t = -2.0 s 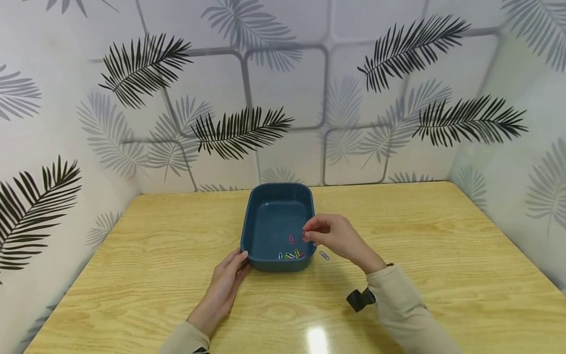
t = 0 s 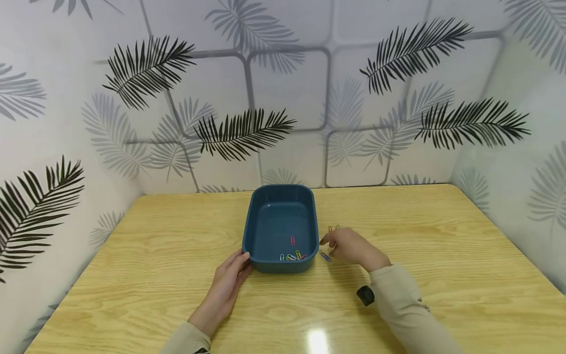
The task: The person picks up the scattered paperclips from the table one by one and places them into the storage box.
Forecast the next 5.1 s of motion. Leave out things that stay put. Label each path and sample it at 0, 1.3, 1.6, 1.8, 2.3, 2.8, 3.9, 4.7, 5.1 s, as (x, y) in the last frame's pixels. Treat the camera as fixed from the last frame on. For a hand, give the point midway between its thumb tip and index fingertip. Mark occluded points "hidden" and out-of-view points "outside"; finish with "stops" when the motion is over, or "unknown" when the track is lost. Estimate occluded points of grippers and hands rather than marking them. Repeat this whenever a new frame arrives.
blue paperclip: (325, 257) hidden hidden (351, 236) (350, 231) (343, 226) hidden hidden (324, 265)
right hand: (325, 244) (331, 256) (343, 240) (344, 230) (344, 223) (341, 221) (318, 241) (321, 253) (324, 256)

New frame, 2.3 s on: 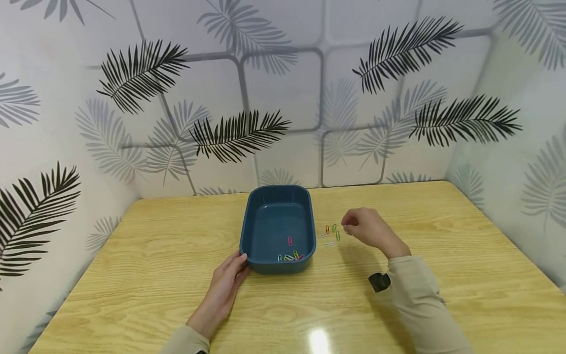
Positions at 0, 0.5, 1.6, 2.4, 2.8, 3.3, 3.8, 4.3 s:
blue paperclip: (346, 230) (338, 225) hidden hidden (321, 264) (330, 249) (318, 231) (307, 238)
right hand: (340, 222) (337, 221) (314, 241) (318, 252) (321, 255) (326, 242) (316, 226) (306, 231)

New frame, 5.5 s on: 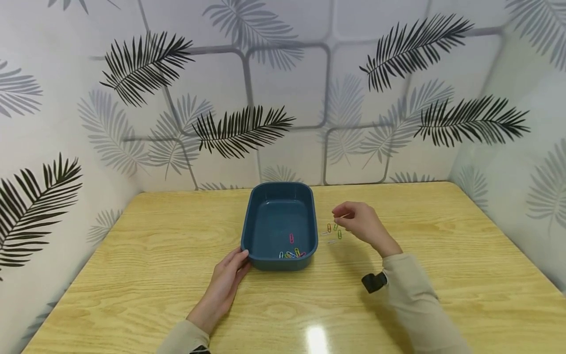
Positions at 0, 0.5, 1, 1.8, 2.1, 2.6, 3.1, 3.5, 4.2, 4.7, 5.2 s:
yellow paperclip: (351, 230) (351, 230) (351, 230) (352, 233) (346, 229) (340, 224) (334, 224) (326, 223) (309, 227) (301, 244) (301, 244)
right hand: (332, 213) (347, 217) (346, 223) (349, 232) (342, 225) (336, 216) (329, 212) (320, 213) (308, 218) (320, 213) (332, 219)

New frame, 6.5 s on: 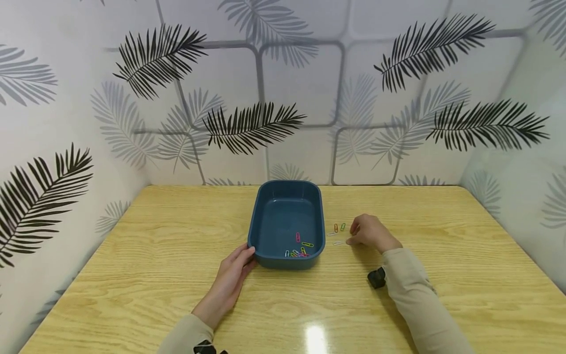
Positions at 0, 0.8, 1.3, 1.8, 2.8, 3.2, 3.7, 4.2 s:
green paperclip: hidden (349, 237) (345, 229) (340, 227) (319, 225) (313, 229) (309, 231) hidden
right hand: (345, 233) (345, 233) (342, 222) (336, 215) (318, 217) (311, 220) stops

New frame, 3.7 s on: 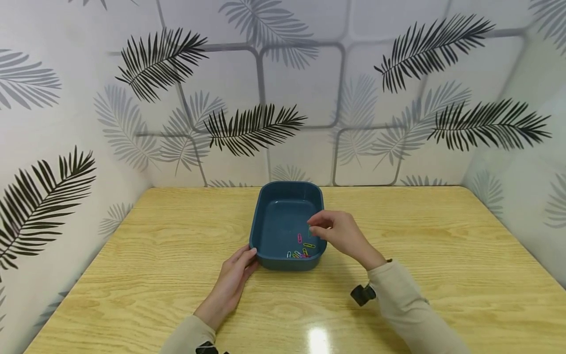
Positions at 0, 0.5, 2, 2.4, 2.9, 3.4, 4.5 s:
white paperclip: hidden hidden (339, 245) (338, 244) (340, 242) (342, 233) (331, 224)
right hand: (309, 224) (309, 224) (338, 239) (338, 239) (339, 237) (340, 229) (330, 216)

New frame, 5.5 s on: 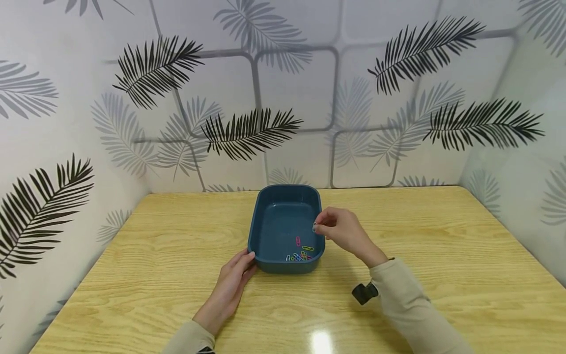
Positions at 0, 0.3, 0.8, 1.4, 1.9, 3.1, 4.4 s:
white paperclip: (314, 228) (310, 231) (308, 234) (311, 258) stops
white paperclip: hidden hidden hidden hidden hidden (333, 242) (320, 230)
right hand: (315, 223) (310, 226) (307, 228) (322, 214) (331, 232) (331, 238) (318, 225)

